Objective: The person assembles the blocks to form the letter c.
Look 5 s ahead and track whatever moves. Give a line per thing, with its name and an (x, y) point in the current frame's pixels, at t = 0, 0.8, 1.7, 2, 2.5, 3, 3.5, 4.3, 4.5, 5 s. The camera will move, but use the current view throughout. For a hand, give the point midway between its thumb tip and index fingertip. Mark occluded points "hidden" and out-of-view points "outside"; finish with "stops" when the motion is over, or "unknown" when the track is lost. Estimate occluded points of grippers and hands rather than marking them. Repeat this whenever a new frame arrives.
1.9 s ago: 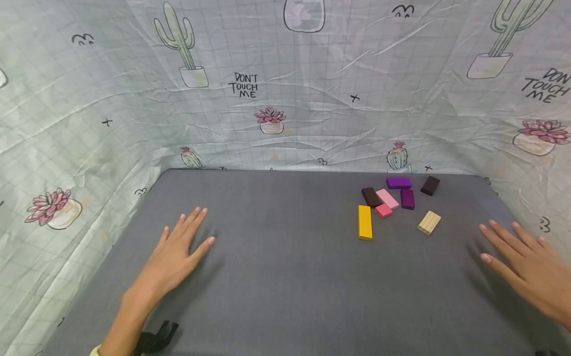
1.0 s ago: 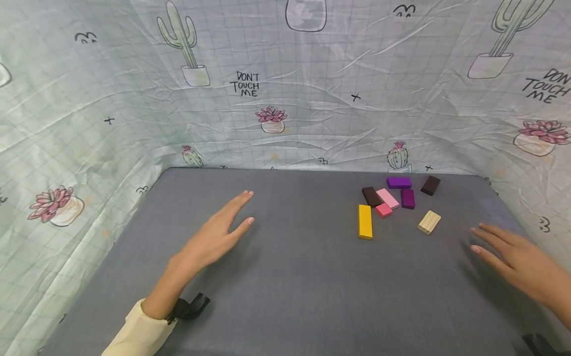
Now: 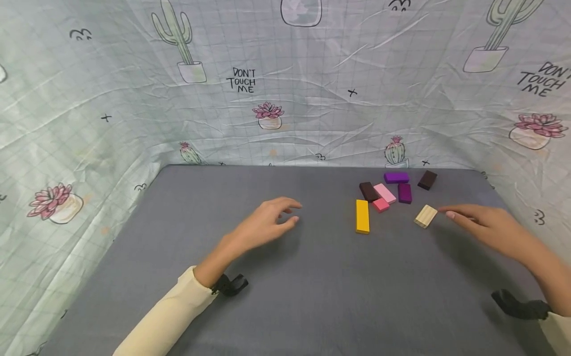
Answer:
long yellow block: (362, 217) (362, 217) (362, 217) (363, 218) (364, 217) (363, 218) (363, 219) (355, 217) (352, 215) (336, 212)
left hand: (298, 214) (338, 217) (363, 219) (363, 221) (363, 223) (364, 223) (364, 223) (358, 221) (353, 221) (337, 218)
right hand: (444, 214) (428, 212) (424, 223) stops

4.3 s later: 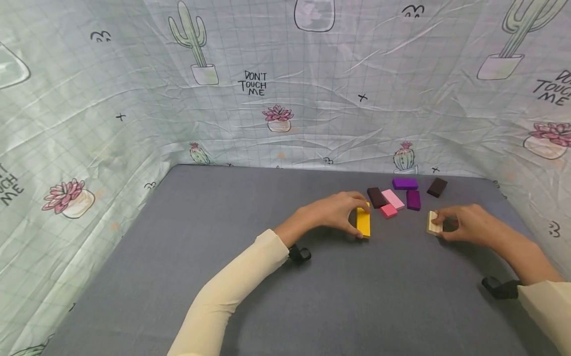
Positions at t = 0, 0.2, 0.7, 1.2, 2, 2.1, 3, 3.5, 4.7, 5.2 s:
long yellow block: (363, 222) (359, 220) (343, 216) (331, 213) (309, 212) (307, 212) (291, 209) (287, 208) (283, 211) (283, 211)
natural wood block: (434, 223) (434, 223) (435, 223) (427, 221) (408, 219) (404, 219) (392, 223) (386, 225) (352, 222) (339, 222)
left hand: (365, 226) (361, 226) (345, 222) (332, 219) (309, 219) (306, 219) (291, 215) (287, 215) (284, 214) (281, 216)
right hand: (437, 231) (437, 232) (437, 231) (431, 229) (413, 231) (410, 231) (395, 231) (389, 232) (355, 229) (342, 228)

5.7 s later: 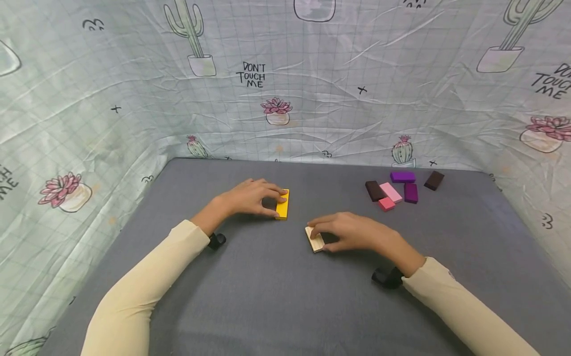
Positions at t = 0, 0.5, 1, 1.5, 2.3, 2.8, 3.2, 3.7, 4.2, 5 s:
natural wood block: (315, 238) (309, 238) (295, 232) (288, 230) stops
right hand: (317, 243) (312, 245) (296, 235) (291, 238) stops

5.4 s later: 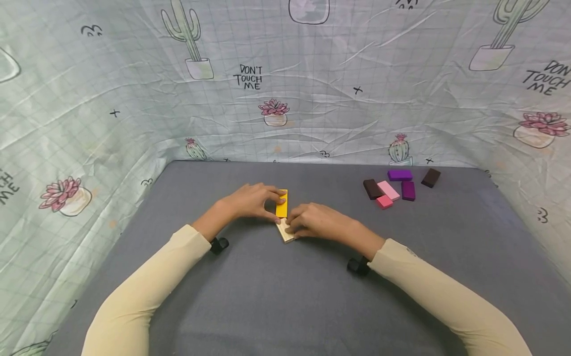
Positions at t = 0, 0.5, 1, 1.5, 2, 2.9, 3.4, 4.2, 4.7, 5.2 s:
right hand: (291, 237) (291, 236) (291, 236) (302, 226) (336, 203) (360, 192) stops

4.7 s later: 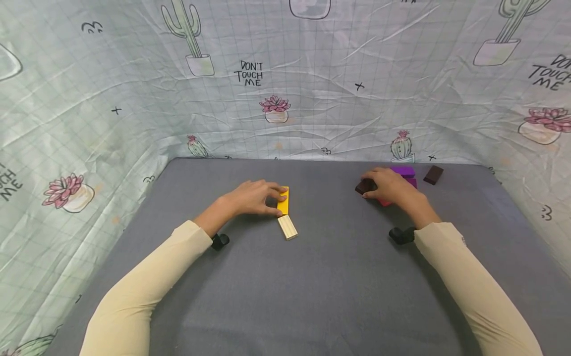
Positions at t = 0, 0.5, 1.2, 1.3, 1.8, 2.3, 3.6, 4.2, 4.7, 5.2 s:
dark brown block: (365, 186) (364, 186) (359, 186) (359, 185) (351, 184) (342, 184) (299, 181) (294, 178) (293, 179) (289, 178)
right hand: (363, 187) (362, 188) (357, 187) (356, 187) (349, 186) (339, 184) (295, 182) (290, 179) (293, 182) (287, 181)

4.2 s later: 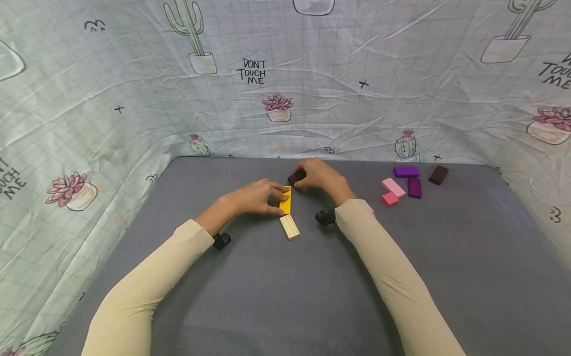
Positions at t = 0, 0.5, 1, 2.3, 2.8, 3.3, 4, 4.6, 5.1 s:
left hand: (284, 207) (284, 207) (285, 207) (285, 206) (285, 207) (285, 207) (285, 194) stops

